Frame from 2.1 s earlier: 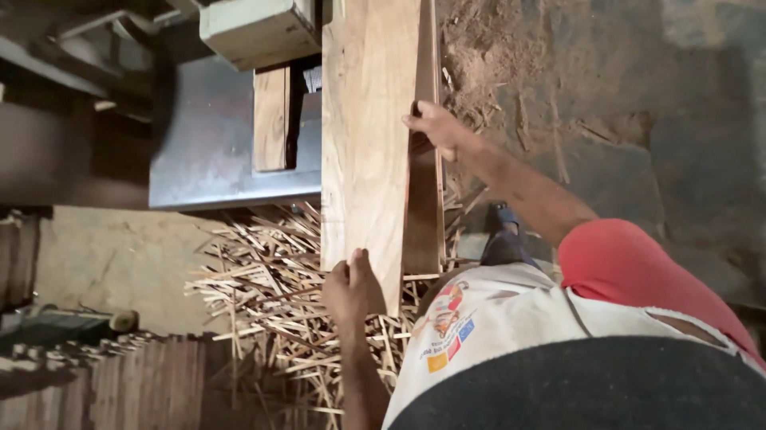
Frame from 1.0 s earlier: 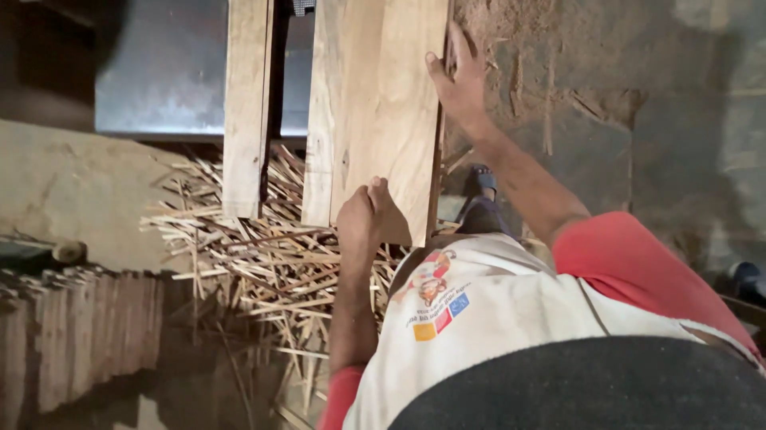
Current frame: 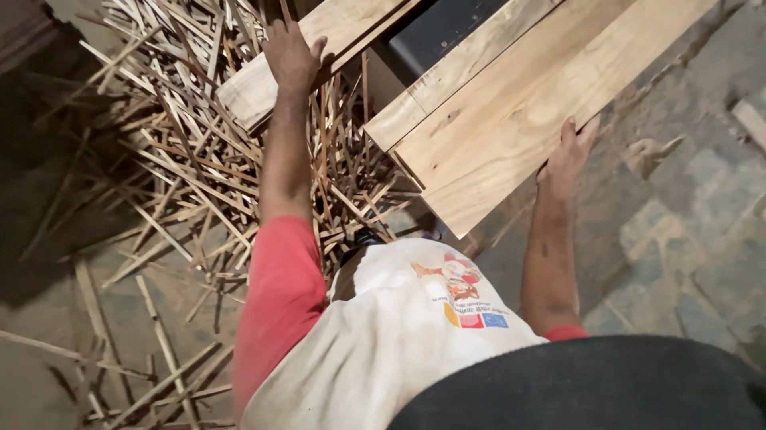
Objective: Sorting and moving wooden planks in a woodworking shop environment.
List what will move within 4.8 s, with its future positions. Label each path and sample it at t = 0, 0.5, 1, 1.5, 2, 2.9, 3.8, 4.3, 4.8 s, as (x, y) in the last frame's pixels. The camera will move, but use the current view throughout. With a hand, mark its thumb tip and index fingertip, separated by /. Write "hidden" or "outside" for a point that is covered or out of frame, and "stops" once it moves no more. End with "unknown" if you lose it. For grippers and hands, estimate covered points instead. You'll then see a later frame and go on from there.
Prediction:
light wooden plank with dark grain: (335, 33) (362, 34) (318, 116) (279, 85) (494, 137) (500, 131) (584, 155) (591, 162) (587, 161)
pale smooth wooden plank: (563, 107) (577, 117) (577, 127) (577, 127) (577, 127) (577, 127) hidden hidden hidden
left hand: (329, 42)/(293, 36) (310, 57)/(288, 84) (270, 216)/(278, 233) (247, 235)/(255, 256) (344, 206)/(342, 211) (307, 237)/(311, 228) (402, 226)/(409, 191) (425, 227)/(430, 199) (428, 210)/(435, 190)
right hand: (571, 117)/(594, 102) (576, 126)/(596, 110) (578, 137)/(621, 132) (444, 183)/(457, 132) (450, 159)/(477, 123) (476, 127)/(479, 104) (567, 145)/(568, 123) (554, 146)/(588, 138) (542, 156)/(595, 147)

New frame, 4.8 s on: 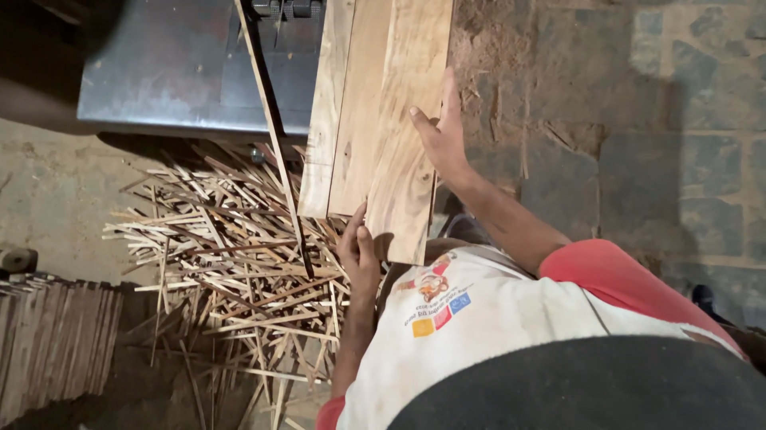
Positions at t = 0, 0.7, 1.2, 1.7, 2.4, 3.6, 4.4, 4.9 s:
light wooden plank with dark grain: (410, 102) (415, 106) (410, 116) (403, 131) (381, 158) (382, 179) (403, 150) (406, 159)
wide wooden plank with a knot: (361, 90) (361, 90) (361, 90) (361, 90) (361, 90) (361, 90) (357, 151) (378, 150)
left hand: (365, 226)/(365, 205) (363, 224)/(371, 206) (368, 196)/(371, 190) (349, 232)/(335, 225) (356, 250)/(360, 244) (369, 290)/(360, 270) (323, 246)/(335, 242) (329, 284)/(321, 278)
right hand: (414, 110)/(444, 67) (414, 137)/(452, 94) (408, 137)/(444, 109) (417, 136)/(447, 107) (393, 152)/(418, 110) (415, 143)/(389, 151) (413, 150)/(395, 148) (424, 133)/(406, 133)

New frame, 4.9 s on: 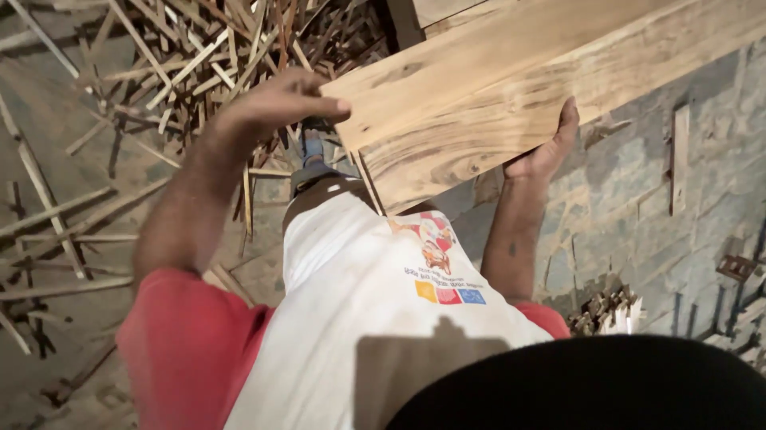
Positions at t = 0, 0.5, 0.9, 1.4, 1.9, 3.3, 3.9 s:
light wooden plank with dark grain: (551, 105) (566, 105) (500, 115) (474, 111) (509, 108) (601, 190) (630, 226)
wide wooden plank with a knot: (509, 54) (520, 52) (496, 58) (473, 61) (530, 63) (697, 181) (690, 215)
left hand: (342, 104)/(325, 83) (423, 81)/(414, 101) (360, 113)/(359, 105) (330, 53)/(338, 76) (382, 99)/(381, 115) (587, 98)/(559, 95) (675, 150)/(662, 150)
right hand: (576, 104)/(555, 79) (544, 120)/(525, 100) (487, 140)/(466, 127) (494, 167)/(450, 138) (558, 140)/(519, 95) (631, 212)/(622, 181) (647, 260)/(642, 237)

